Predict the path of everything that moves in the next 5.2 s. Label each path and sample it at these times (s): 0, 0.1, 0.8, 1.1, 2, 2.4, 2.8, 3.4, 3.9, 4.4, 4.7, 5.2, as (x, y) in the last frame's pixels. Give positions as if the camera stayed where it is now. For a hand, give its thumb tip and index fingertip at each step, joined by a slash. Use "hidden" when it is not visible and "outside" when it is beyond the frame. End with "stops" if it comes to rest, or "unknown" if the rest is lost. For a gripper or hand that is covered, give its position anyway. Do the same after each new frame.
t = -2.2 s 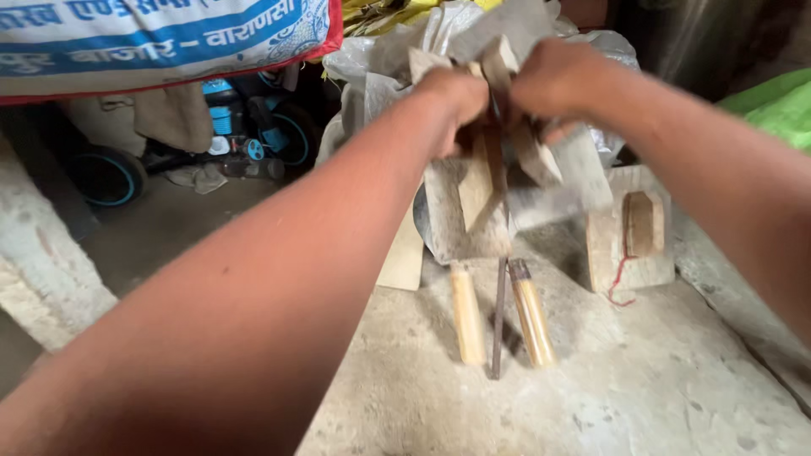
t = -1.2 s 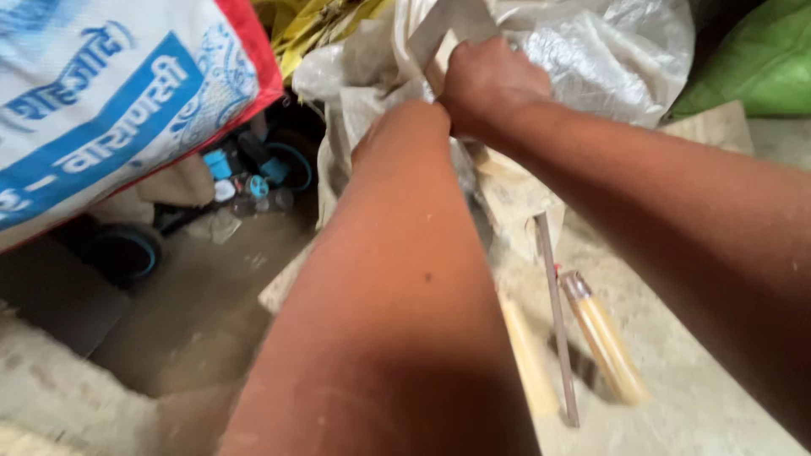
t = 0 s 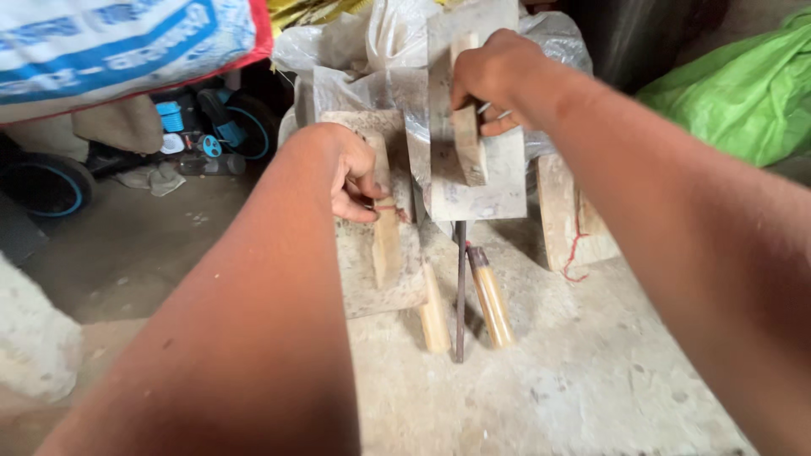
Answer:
rusty rectangular plastering trowel with red thread on its wooden handle: (378, 213) (387, 208) (429, 221) (428, 190) (449, 199) (433, 180) (470, 189) (439, 174) (394, 171) (434, 174) (438, 179) (424, 171)
grey rectangular steel plastering trowel with wooden handle: (474, 111) (485, 131) (538, 205) (594, 154) (537, 152) (538, 175) (515, 190) (536, 181) (598, 163) (527, 165) (519, 165) (532, 144)
left hand: (377, 194)/(382, 194) (388, 192)/(393, 186) (430, 195)/(435, 194) (391, 107)/(409, 153) (417, 82)/(441, 153) (407, 83)/(410, 143) (436, 91)/(442, 144) (453, 158)/(454, 143) (401, 152)/(403, 141) (445, 157)/(444, 146) (457, 160)/(452, 149) (424, 155)/(426, 140)
right hand: (455, 97)/(461, 92) (462, 110)/(467, 110) (552, 199)/(547, 192) (611, 110)/(586, 135) (550, 97)/(528, 119) (556, 142)/(545, 144) (531, 143)/(518, 144) (518, 157)/(515, 151) (588, 144)/(594, 129) (530, 142)/(525, 135) (520, 143)/(515, 142) (535, 129)/(533, 120)

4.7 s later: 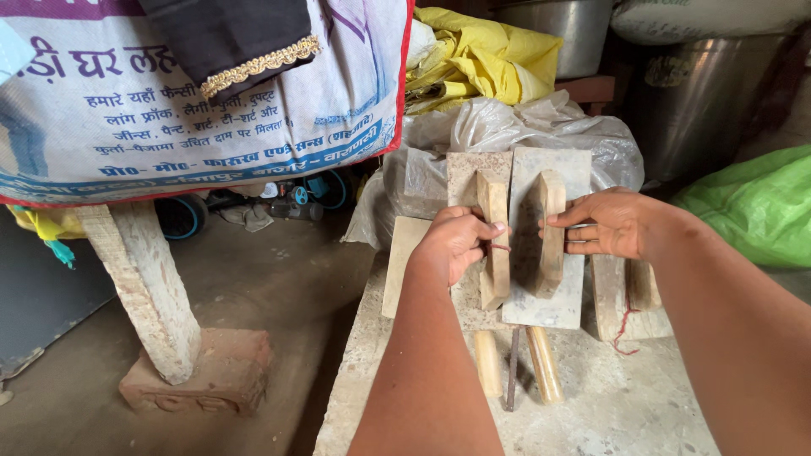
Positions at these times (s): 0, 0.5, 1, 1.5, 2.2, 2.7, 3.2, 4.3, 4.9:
rusty rectangular plastering trowel with red thread on its wooden handle: (484, 238) (473, 231) (449, 222) (508, 242) (470, 237) (435, 223) (479, 241) (472, 239) (459, 239)
grey rectangular steel plastering trowel with wooden handle: (549, 236) (560, 221) (588, 229) (560, 254) (538, 236) (592, 232) (548, 241) (573, 239) (573, 235)
left hand: (500, 226)/(497, 218) (475, 219)/(477, 209) (462, 209)/(453, 201) (494, 221)/(497, 215) (479, 212)/(481, 209) (441, 190)/(445, 199) (483, 202)/(490, 218) (473, 207)/(480, 210) (459, 204)/(465, 206)
right hand: (550, 219)/(546, 219) (562, 210)/(562, 204) (582, 220)/(604, 203) (561, 222)/(557, 211) (545, 212)/(538, 210) (597, 212)/(594, 206) (546, 223)/(551, 213) (579, 220)/(584, 211) (581, 218)/(589, 208)

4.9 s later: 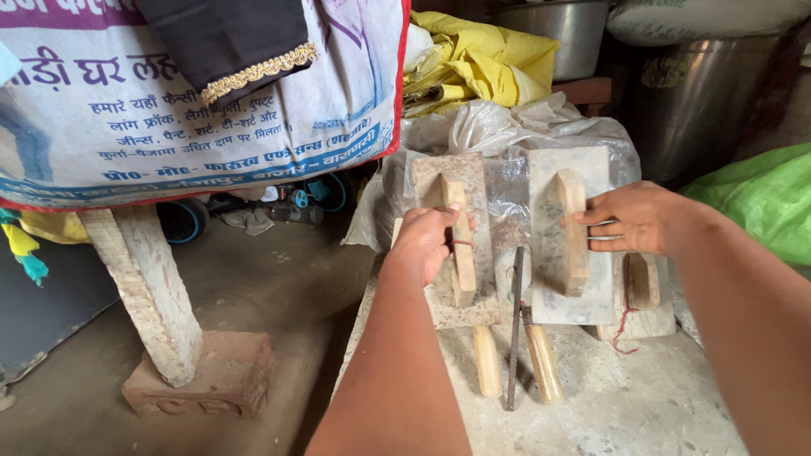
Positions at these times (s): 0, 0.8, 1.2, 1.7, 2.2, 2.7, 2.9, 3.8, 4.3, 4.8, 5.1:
rusty rectangular plastering trowel with red thread on its wooden handle: (457, 241) (455, 243) (466, 243) (449, 239) (482, 248) (433, 234) (475, 242) (478, 242) (437, 236) (491, 245) (460, 242)
grey rectangular steel plastering trowel with wooden handle: (570, 236) (566, 240) (553, 242) (577, 239) (537, 242) (590, 244) (552, 247) (552, 236) (591, 242) (552, 247) (579, 245)
left hand: (456, 206)/(463, 208) (457, 209)/(463, 213) (463, 208)/(474, 211) (446, 205)/(456, 208) (486, 213)/(496, 219) (432, 201)/(441, 204) (473, 206)/(483, 210) (483, 207)/(487, 213) (436, 203)/(443, 205) (485, 211)/(496, 213) (456, 210)/(467, 212)
right hand: (578, 218)/(586, 208) (576, 221)/(585, 210) (560, 224)/(572, 212) (586, 220)/(594, 211) (547, 223)/(545, 218) (596, 226)/(606, 215) (558, 230)/(561, 221) (563, 217)/(564, 211) (599, 225)/(606, 214) (553, 230)/(553, 220) (585, 228)/(593, 215)

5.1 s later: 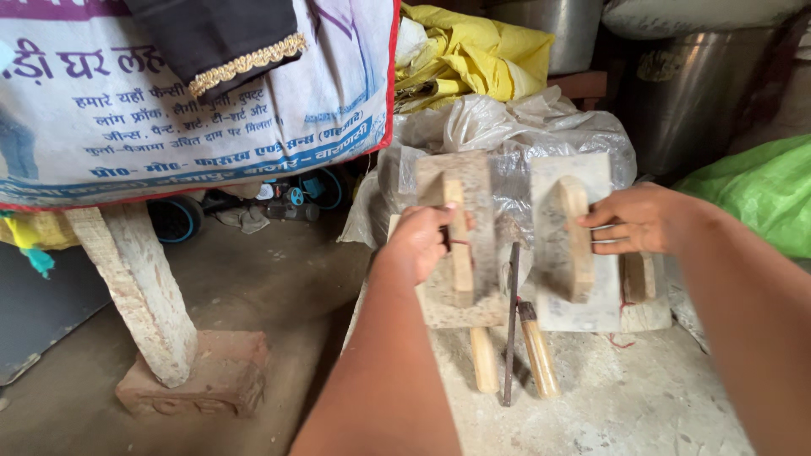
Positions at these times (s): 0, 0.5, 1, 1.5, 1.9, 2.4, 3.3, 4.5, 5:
rusty rectangular plastering trowel with red thread on its wooden handle: (456, 238) (449, 240) (470, 241) (469, 244) (416, 226) (476, 241) (468, 246) (404, 230) (463, 242)
grey rectangular steel plastering trowel with wooden handle: (575, 241) (549, 230) (538, 227) (542, 228) (594, 235) (547, 237) (553, 232) (598, 233) (528, 233)
left hand: (452, 207)/(463, 208) (446, 206)/(455, 206) (467, 207)/(478, 208) (467, 209)/(478, 210) (412, 193)/(420, 194) (471, 206)/(481, 208) (467, 210)/(473, 213) (398, 195)/(395, 200) (463, 203)/(473, 207)
right hand: (581, 224)/(589, 210) (560, 204)/(555, 199) (547, 204)/(555, 200) (549, 207)/(554, 199) (596, 216)/(607, 205) (551, 214)/(556, 207) (560, 209)/(563, 203) (600, 212)/(604, 203) (535, 209)/(534, 206)

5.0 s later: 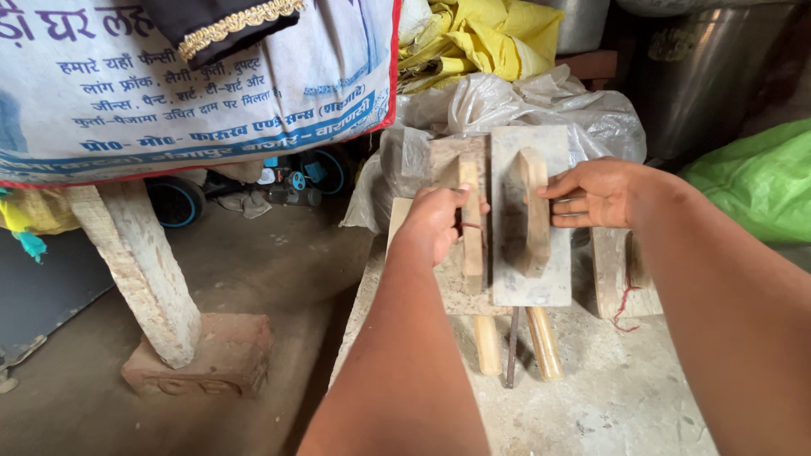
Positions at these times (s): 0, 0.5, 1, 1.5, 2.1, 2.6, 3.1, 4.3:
rusty rectangular plastering trowel with red thread on its wooden handle: (466, 224) (435, 206) (456, 216) (449, 222) (416, 206) (490, 224) (410, 223) (490, 215)
grey rectangular steel plastering trowel with wooden handle: (532, 215) (580, 220) (560, 222) (536, 208) (598, 225) (548, 234) (584, 202) (553, 225)
left hand: (467, 184)/(477, 189) (423, 173)/(434, 177) (451, 183)/(464, 184) (447, 187)/(445, 190) (399, 172)/(410, 176) (475, 183)/(487, 190) (405, 181)/(400, 192) (478, 174)/(485, 182)
right hand: (541, 191)/(540, 188) (581, 201)/(586, 190) (566, 202)/(574, 188) (550, 180)/(546, 177) (593, 202)/(601, 191) (542, 209)/(546, 202) (602, 173)/(598, 171) (551, 202)/(555, 192)

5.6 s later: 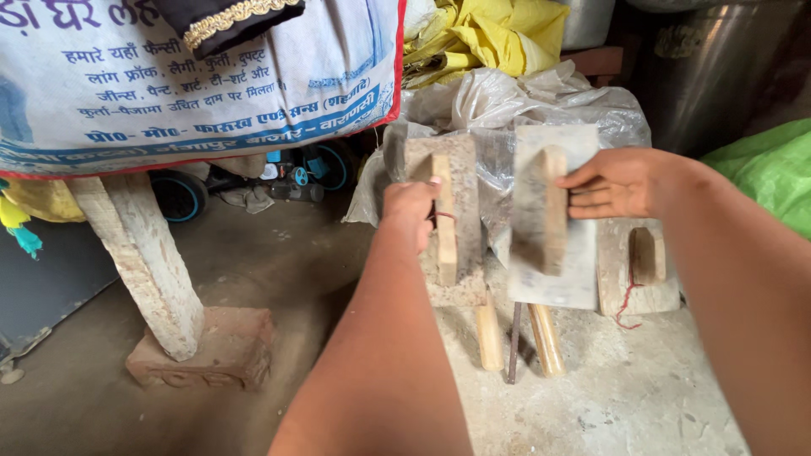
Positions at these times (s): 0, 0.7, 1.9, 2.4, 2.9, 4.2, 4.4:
rusty rectangular plastering trowel with red thread on its wooden handle: (444, 219) (478, 218) (419, 213) (487, 218) (408, 216) (473, 197) (486, 205)
grey rectangular steel plastering trowel with wooden handle: (555, 214) (549, 226) (591, 219) (547, 225) (612, 217) (554, 220) (540, 225)
left hand: (440, 179)/(438, 187) (469, 176)/(471, 183) (407, 169)/(404, 180) (474, 171)/(472, 184) (400, 176)/(389, 189) (466, 158)/(469, 167) (481, 167)/(480, 178)
right hand: (562, 184)/(563, 177) (551, 199)/(556, 191) (592, 188)/(597, 181) (543, 198)/(546, 191) (614, 188)/(618, 182) (554, 195)/(561, 187) (535, 198)/(538, 194)

